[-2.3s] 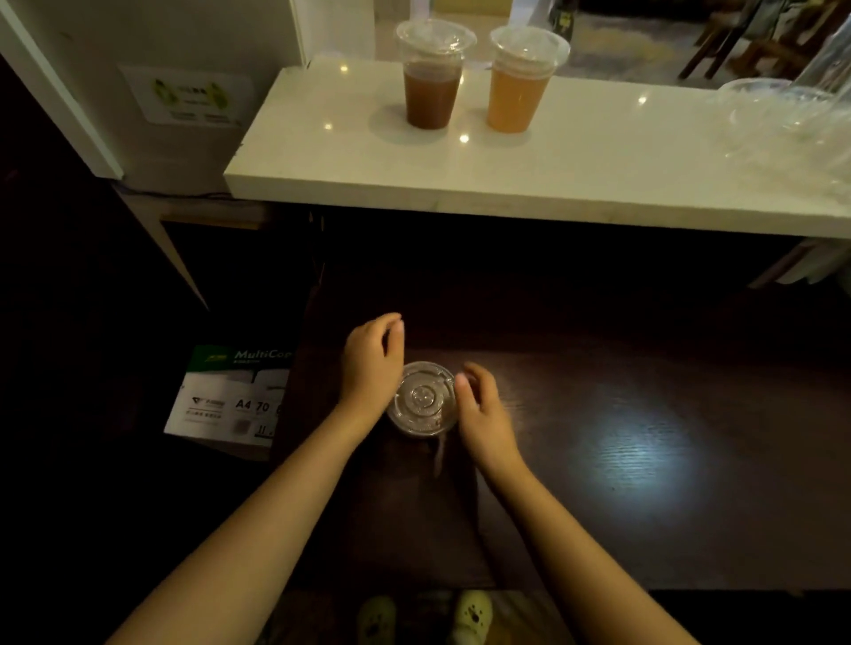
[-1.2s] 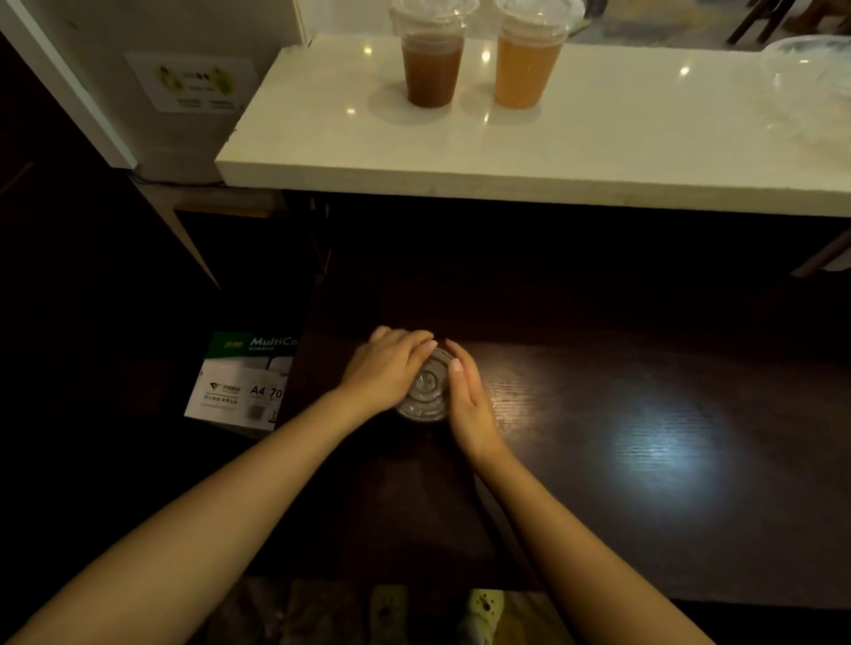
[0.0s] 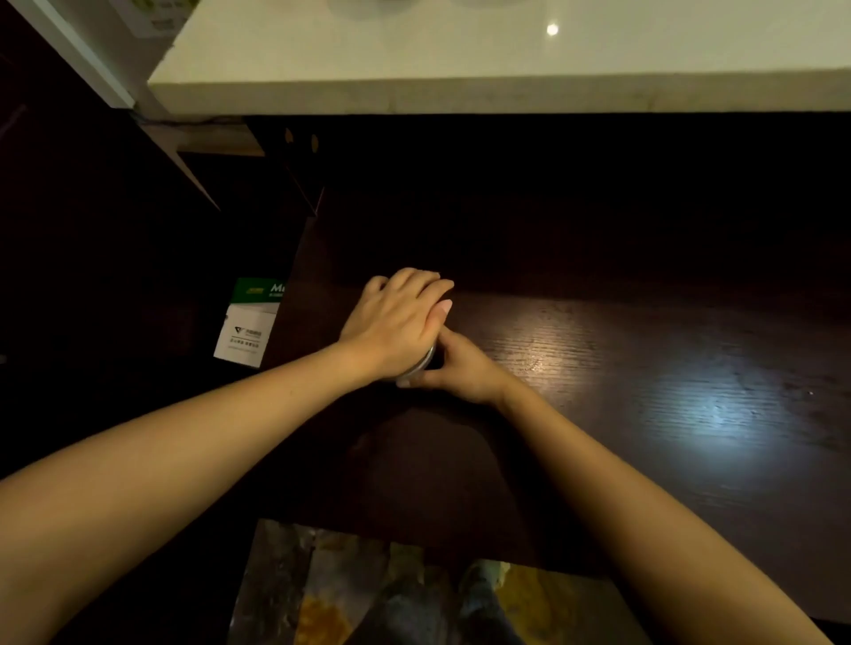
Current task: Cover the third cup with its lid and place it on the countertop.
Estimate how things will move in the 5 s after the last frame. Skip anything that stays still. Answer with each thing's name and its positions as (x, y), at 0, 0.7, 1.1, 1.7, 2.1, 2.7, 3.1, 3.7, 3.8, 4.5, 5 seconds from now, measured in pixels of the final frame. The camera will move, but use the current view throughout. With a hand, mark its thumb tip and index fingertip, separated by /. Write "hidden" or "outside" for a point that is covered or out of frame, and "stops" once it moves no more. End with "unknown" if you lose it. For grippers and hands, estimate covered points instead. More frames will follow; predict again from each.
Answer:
clear lidded plastic cup of brown drink: (415, 359) (401, 346) (403, 348) (412, 354) (415, 351) (394, 80) outside hidden hidden hidden outside
left hand: (448, 302)/(450, 273) (397, 287)/(394, 274) (423, 278)/(419, 263) (430, 289)/(425, 265) (437, 288)/(427, 263) (464, 106)/outside outside unknown
right hand: (398, 383)/(404, 323) (388, 387)/(419, 336) (375, 372)/(403, 317) (389, 381)/(396, 319) (391, 380)/(401, 319) (379, 158)/(409, 90) outside unknown

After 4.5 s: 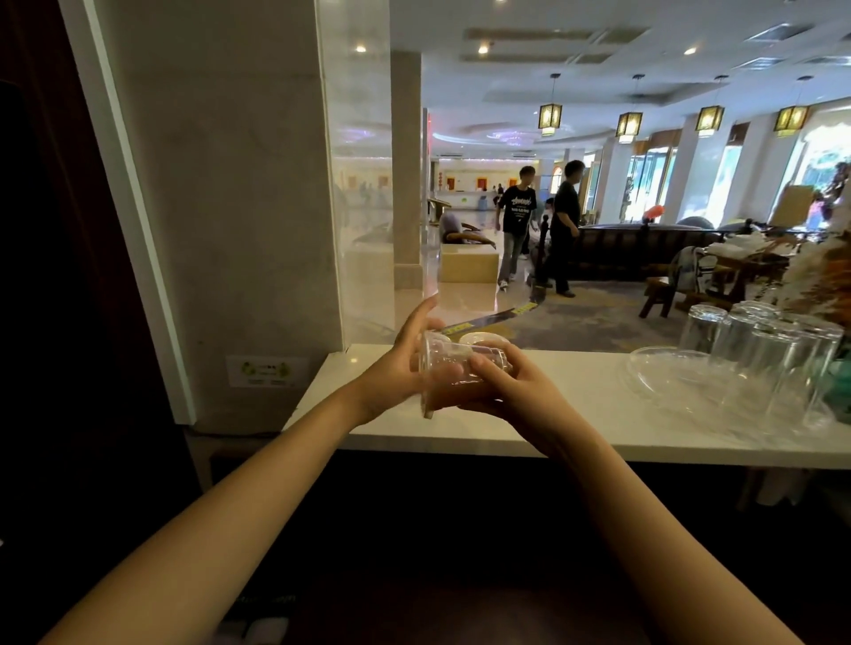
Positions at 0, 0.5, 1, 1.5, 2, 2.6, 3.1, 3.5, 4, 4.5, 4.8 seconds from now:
clear lidded plastic cup of brown drink: (461, 374) (471, 372) (474, 384) (478, 369) (496, 337) (524, 332) (526, 321) (542, 304) (557, 308) (592, 284) (579, 335)
left hand: (472, 357)/(442, 295) (467, 362)/(462, 342) (475, 385)/(463, 334) (468, 367)/(475, 353) (496, 358)/(496, 325) (527, 352)/(512, 322) (553, 357)/(556, 346) (525, 298)/(524, 290) (550, 294)/(552, 292) (591, 275)/(586, 267) (581, 333)/(572, 319)
right hand: (468, 354)/(465, 343) (478, 367)/(485, 330) (480, 373)/(480, 352) (482, 367)/(485, 340) (495, 332)/(490, 301) (518, 325)/(519, 297) (527, 318)/(538, 294) (534, 333)/(542, 305) (535, 332)/(535, 307) (578, 295)/(582, 268) (571, 351)/(574, 326)

